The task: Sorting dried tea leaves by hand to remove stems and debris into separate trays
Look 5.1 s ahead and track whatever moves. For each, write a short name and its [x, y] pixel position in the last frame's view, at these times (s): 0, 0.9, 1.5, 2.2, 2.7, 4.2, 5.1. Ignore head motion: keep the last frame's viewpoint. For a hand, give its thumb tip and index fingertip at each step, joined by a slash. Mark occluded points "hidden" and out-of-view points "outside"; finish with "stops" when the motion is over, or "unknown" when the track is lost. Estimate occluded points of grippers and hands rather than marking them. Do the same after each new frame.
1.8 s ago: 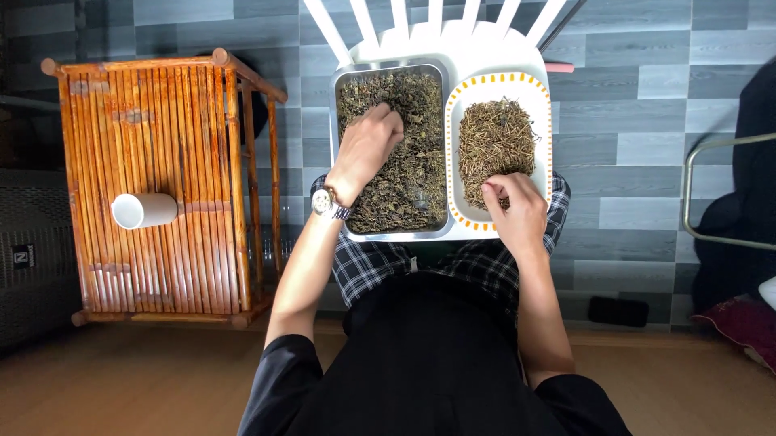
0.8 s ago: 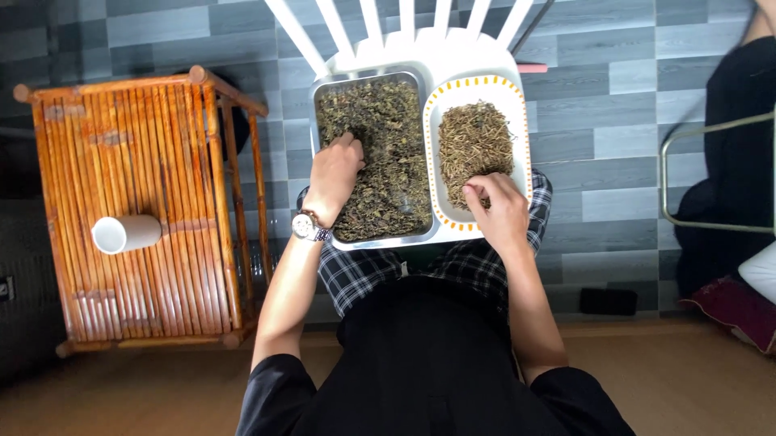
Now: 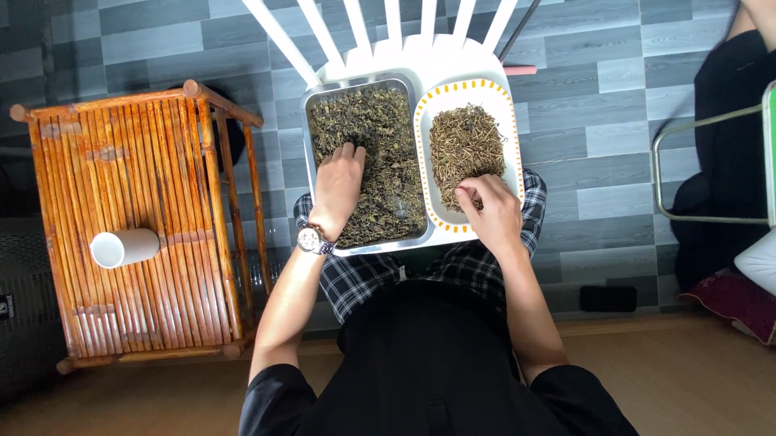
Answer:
thin dried tea stem: hidden hidden [365, 186] [408, 218] hidden hidden hidden
left hand: [350, 175]/[358, 167] [356, 167]/[359, 168] [370, 187]/[365, 180] [408, 221]/[405, 215] [381, 177]/[383, 171] [408, 214]/[413, 212] [423, 222]/[421, 219]
right hand: [458, 189]/[461, 190] [460, 189]/[461, 189] [459, 191]/[462, 189] [413, 217]/[413, 216] [463, 193]/[462, 195] [424, 210]/[428, 208] [421, 216]/[425, 218]

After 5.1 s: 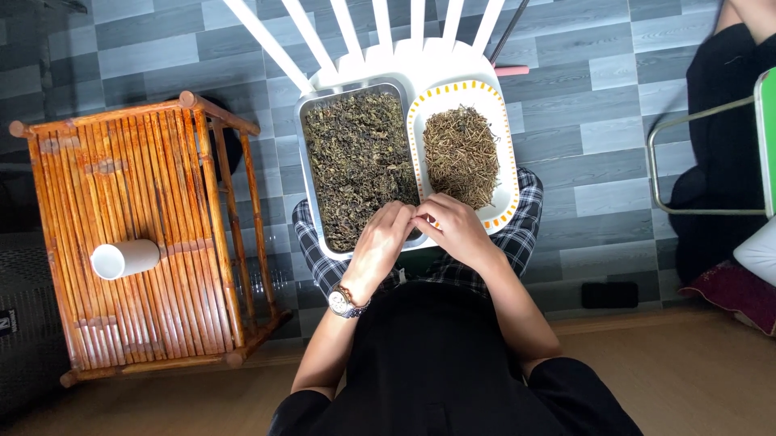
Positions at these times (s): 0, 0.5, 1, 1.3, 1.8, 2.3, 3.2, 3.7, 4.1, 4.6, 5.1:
thin dried tea stem: hidden hidden hidden hidden hidden hidden [400, 204] [438, 187] hidden hidden hidden
left hand: [417, 223]/[415, 220] [416, 212]/[410, 211] [409, 205]/[405, 175] [400, 207]/[401, 189] [394, 193]/[393, 192] [388, 191]/[389, 190] [393, 210]/[395, 212] [391, 209]/[390, 210] [386, 204]/[384, 204] [409, 208]/[405, 181] [399, 194]/[396, 190]
right hand: [416, 218]/[419, 219] [430, 210]/[428, 209] [457, 197]/[458, 195] [446, 197]/[446, 196] [446, 196]/[446, 197] [445, 196]/[446, 197] [403, 204]/[403, 202] [435, 192]/[435, 189] [465, 184]/[465, 186] stops

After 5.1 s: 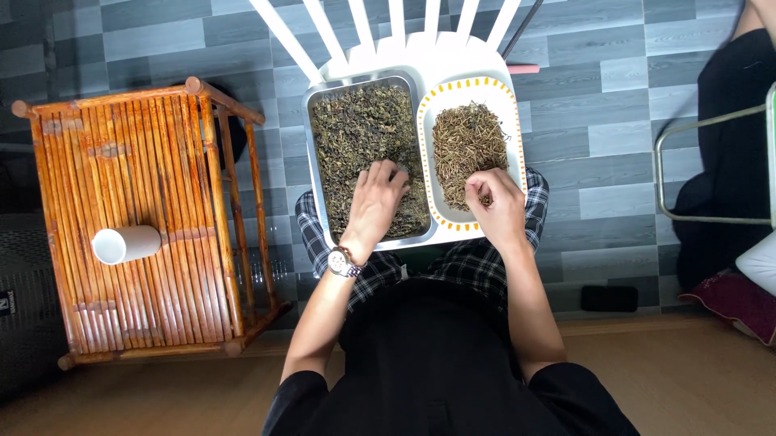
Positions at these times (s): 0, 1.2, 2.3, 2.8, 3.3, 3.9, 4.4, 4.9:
left hand: [407, 190]/[404, 186] [377, 181]/[379, 180] [377, 157]/[382, 155] [375, 175]/[376, 169] [386, 182]/[382, 179] [383, 180]/[385, 172] [386, 187]/[386, 178] [369, 191]/[366, 185]

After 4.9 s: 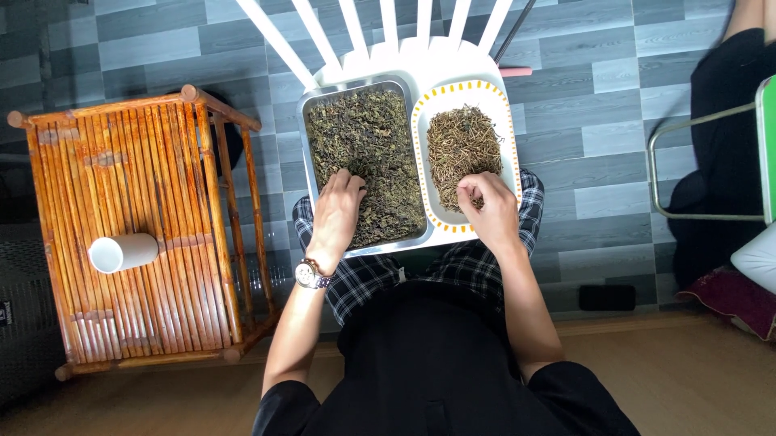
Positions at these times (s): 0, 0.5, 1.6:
left hand: [365, 194]/[362, 188] [366, 194]/[364, 186] [358, 170]/[354, 165]

